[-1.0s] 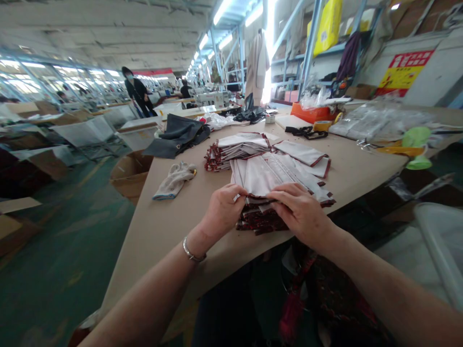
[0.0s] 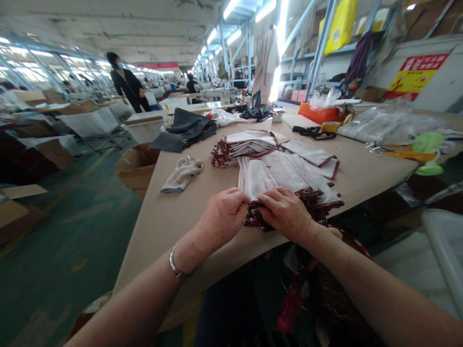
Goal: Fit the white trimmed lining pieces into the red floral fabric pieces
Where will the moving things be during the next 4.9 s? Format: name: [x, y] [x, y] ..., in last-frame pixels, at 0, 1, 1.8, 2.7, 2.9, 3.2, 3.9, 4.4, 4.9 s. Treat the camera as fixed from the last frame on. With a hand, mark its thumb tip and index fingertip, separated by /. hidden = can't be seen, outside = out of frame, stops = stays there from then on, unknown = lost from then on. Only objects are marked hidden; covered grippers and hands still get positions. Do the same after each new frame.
red floral fabric sleeve with white lining: [262, 177] [259, 185] [259, 190] [256, 189] [255, 189] [256, 197] [266, 223] [301, 261] [287, 276]
left hand: [242, 204]/[250, 207] [254, 207]/[259, 209] [258, 234]/[244, 209] [243, 234]/[243, 219] [238, 236]/[241, 223] [233, 237]/[239, 229] [304, 297]/[304, 260] [341, 344]/[351, 339] [281, 271]/[286, 266]
right hand: [260, 208]/[258, 203] [272, 213]/[272, 216] [269, 215]/[269, 219] [244, 232]/[244, 228] [249, 228]/[246, 222] [282, 213]/[273, 201] [318, 274]/[302, 265] outside [321, 302]/[312, 300]

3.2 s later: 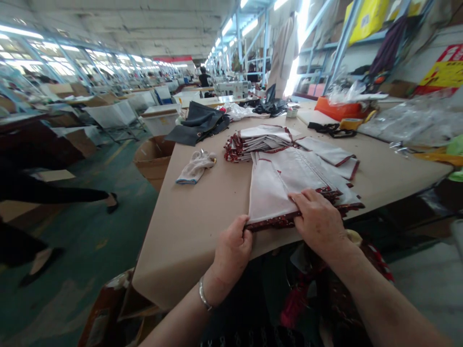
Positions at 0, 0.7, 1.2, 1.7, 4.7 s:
red floral fabric sleeve with white lining: [271, 193] [280, 219] [314, 260] [297, 273] [358, 294]
left hand: [246, 230]/[252, 223] [319, 295]/[321, 260] [357, 346]/[369, 343] [292, 269]/[297, 263] [276, 199]/[282, 196]
right hand: [297, 211]/[289, 198] [334, 275]/[317, 264] outside [332, 303]/[322, 300] [381, 265]/[387, 264]

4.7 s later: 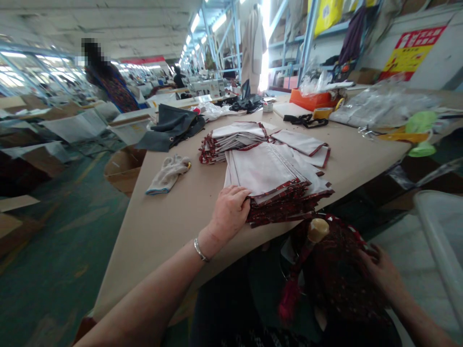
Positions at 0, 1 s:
red floral fabric sleeve with white lining: [340, 278] [348, 287]
left hand: [248, 199]/[254, 195] [241, 187]/[246, 189]
right hand: [358, 247]/[363, 244] [268, 178]/[265, 179]

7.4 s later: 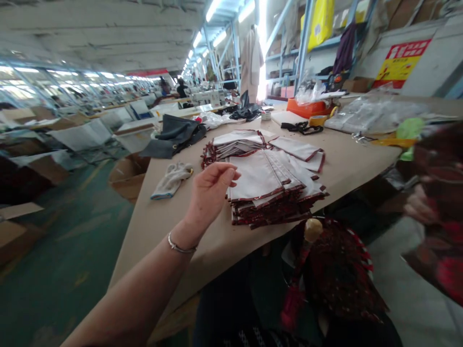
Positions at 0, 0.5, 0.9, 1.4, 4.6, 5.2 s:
red floral fabric sleeve with white lining: [300, 242] [313, 260] [333, 285] [333, 285] [333, 285] hidden
red floral fabric sleeve with white lining: [255, 174] [254, 175] [251, 175] [271, 198] hidden [337, 277]
red floral fabric sleeve with white lining: hidden hidden hidden [246, 172] [258, 172] [259, 170]
left hand: [236, 172]/[240, 170] [237, 200]/[243, 196] [239, 193]/[243, 196] [249, 216]/[247, 219] [244, 197]/[246, 193] [245, 190]/[248, 191]

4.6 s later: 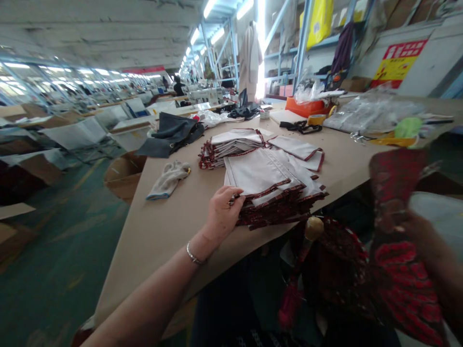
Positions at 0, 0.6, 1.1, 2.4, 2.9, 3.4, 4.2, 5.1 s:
red floral fabric sleeve with white lining: [257, 173] [258, 170] [255, 165] [311, 238] [324, 234] [298, 240] [404, 232] [336, 275]
left hand: [243, 198]/[245, 194] [244, 190]/[247, 192] [235, 187]/[238, 188] unknown

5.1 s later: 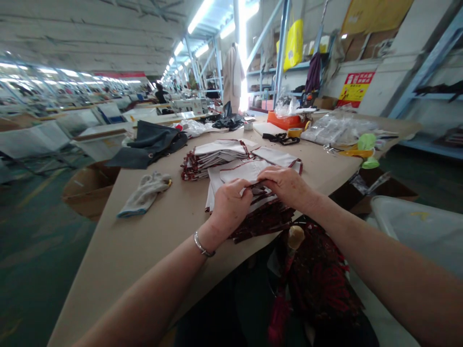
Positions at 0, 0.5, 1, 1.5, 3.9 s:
red floral fabric sleeve with white lining: [245, 173] [252, 175] [257, 196] [257, 194] [294, 244]
left hand: [247, 188]/[254, 186] [223, 180]/[229, 180] [237, 221]/[239, 216] [230, 231]/[239, 227] [283, 238]/[286, 244]
right hand: [259, 182]/[254, 185] [274, 171]/[266, 171] [284, 215]/[277, 214] [283, 216]/[276, 215] unknown

